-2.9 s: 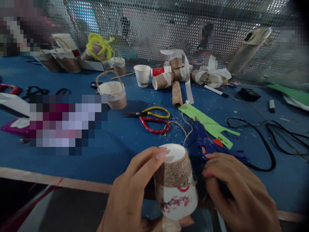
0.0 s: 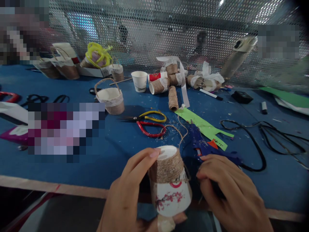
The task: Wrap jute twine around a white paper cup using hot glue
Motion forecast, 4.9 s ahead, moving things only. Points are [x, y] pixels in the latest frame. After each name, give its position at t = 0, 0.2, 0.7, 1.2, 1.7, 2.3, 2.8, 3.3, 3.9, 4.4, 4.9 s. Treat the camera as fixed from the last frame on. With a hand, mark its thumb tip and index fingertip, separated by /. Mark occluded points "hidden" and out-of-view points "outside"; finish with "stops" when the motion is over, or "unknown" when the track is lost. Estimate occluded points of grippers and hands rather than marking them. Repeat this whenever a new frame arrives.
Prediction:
left hand: [176, 205]/[155, 152] [176, 208]/[156, 153] [175, 205]/[155, 151] [174, 206]/[155, 152] [177, 209]/[157, 154] [187, 204]/[162, 148] [183, 212]/[161, 157] [179, 211]/[158, 156] [176, 207]/[155, 155] [180, 206]/[156, 154] [177, 209]/[158, 156]

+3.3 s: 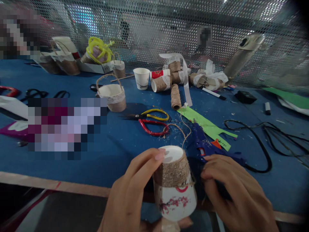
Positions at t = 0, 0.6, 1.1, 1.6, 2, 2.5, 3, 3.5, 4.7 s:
twine-wrapped white paper cup with red print: [175, 183] [174, 182] [174, 182] [174, 182] [174, 182] [174, 182] [174, 182] [170, 180] [167, 177]
left hand: [183, 211]/[162, 156] [180, 207]/[158, 154] [184, 207]/[159, 153] [181, 210]/[161, 155] [179, 208]/[159, 154] [180, 209]/[160, 154] [178, 208]/[157, 153] [183, 201]/[155, 147] [179, 192]/[155, 147]
right hand: [209, 171]/[201, 181] [211, 172]/[201, 182] [211, 172]/[201, 182] [209, 171]/[201, 181] [209, 171]/[200, 181] [210, 172]/[202, 182] [209, 172]/[201, 182] [209, 171]/[202, 181] [210, 173]/[196, 174]

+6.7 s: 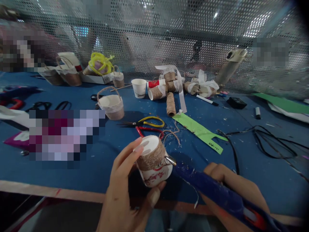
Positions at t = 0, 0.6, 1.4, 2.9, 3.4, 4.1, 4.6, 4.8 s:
blue hot glue gun: [220, 195] [213, 201] [209, 202] [217, 192] [214, 200] [216, 197] [213, 194] [212, 201]
left hand: [153, 176]/[144, 147] [152, 178]/[145, 149] [153, 174]/[145, 147] [153, 174]/[145, 149] [155, 175]/[146, 148] [157, 184]/[141, 149] [157, 182]/[141, 149] [159, 181]/[141, 148]
right hand: [206, 182]/[215, 199] [202, 184]/[215, 199] [202, 182]/[212, 201] [205, 177]/[215, 191] [204, 188]/[214, 202] [202, 182]/[216, 200] [211, 181]/[214, 192] [208, 182]/[217, 202]

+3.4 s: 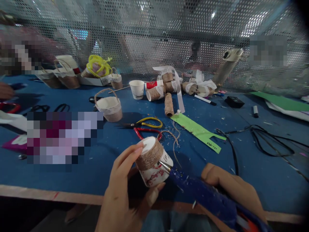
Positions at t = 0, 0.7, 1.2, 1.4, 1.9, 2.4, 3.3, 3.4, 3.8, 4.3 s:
blue hot glue gun: [211, 199] [213, 196] [210, 193] [209, 200] [213, 197] [209, 196] [208, 202] [208, 202] [209, 195] [249, 169]
left hand: [154, 176]/[143, 149] [156, 185]/[139, 150] [155, 182]/[138, 150] [157, 182]/[138, 149] [157, 183]/[139, 150] [156, 184]/[137, 151] [158, 184]/[141, 149] stops
right hand: [202, 188]/[212, 201] [200, 182]/[214, 199] [209, 180]/[212, 191] [206, 182]/[215, 201] [208, 178]/[215, 195] [210, 182]/[212, 196] [202, 188]/[215, 202] [204, 186]/[216, 203] [210, 183]/[213, 197] [213, 165]/[219, 179]

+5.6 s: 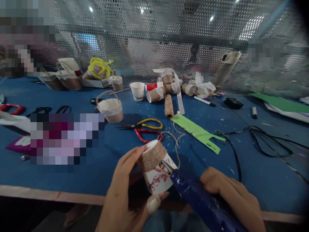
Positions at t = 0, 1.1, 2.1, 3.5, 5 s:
twine-wrapped white paper cup with red print: [157, 167] [158, 168] [164, 175] [166, 182] [165, 181]
blue hot glue gun: [205, 203] [205, 143] [215, 145] stops
strand of jute twine: [176, 144] [176, 144] [181, 165] [179, 161] [176, 158]
left hand: [160, 183]/[143, 150] [160, 186]/[143, 152] [165, 197]/[149, 156] [171, 209]/[154, 162] [167, 207]/[151, 159]
right hand: [203, 193]/[208, 205] [209, 157]/[203, 143] [190, 161]/[188, 166] [186, 161]/[182, 167] [188, 165]/[174, 164]

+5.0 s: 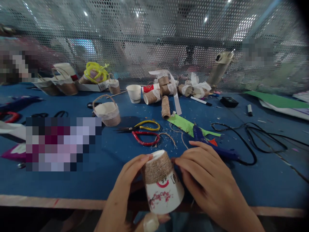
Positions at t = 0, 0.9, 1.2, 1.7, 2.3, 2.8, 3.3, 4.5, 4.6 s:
strand of jute twine: [173, 159] [175, 153] stops
right hand: [184, 165]/[171, 165] [188, 164]/[175, 162] [184, 165]/[174, 168] [185, 168]/[174, 173] [184, 169]/[173, 172] [185, 170]/[173, 175] [188, 168]/[175, 172] stops

